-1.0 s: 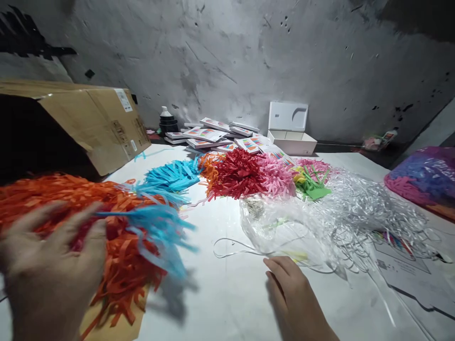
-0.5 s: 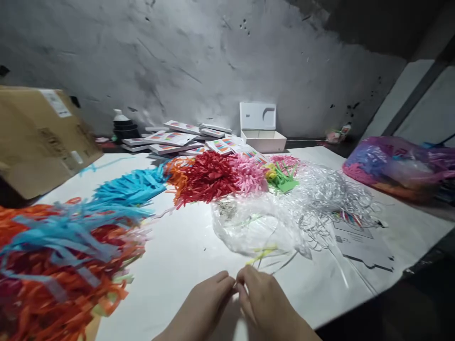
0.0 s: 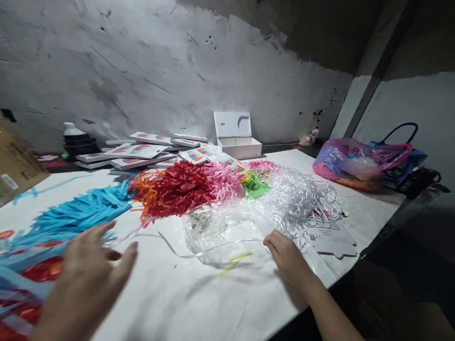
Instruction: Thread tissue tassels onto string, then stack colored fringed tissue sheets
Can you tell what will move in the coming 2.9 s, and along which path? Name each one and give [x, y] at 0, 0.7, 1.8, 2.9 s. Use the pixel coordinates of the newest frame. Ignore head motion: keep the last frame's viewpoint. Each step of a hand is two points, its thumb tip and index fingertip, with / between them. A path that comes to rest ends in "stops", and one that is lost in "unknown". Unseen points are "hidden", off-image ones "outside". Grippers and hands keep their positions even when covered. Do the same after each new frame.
clear plastic bag: [226, 232] [226, 232] [241, 234] [233, 237]
left hand: [141, 241]/[134, 220] [220, 162]/[215, 175] [266, 196]/[264, 197] [263, 201]/[261, 202]
right hand: [269, 239]/[265, 247] [278, 198]/[278, 192] [263, 192]/[265, 189] [276, 191]/[278, 185]

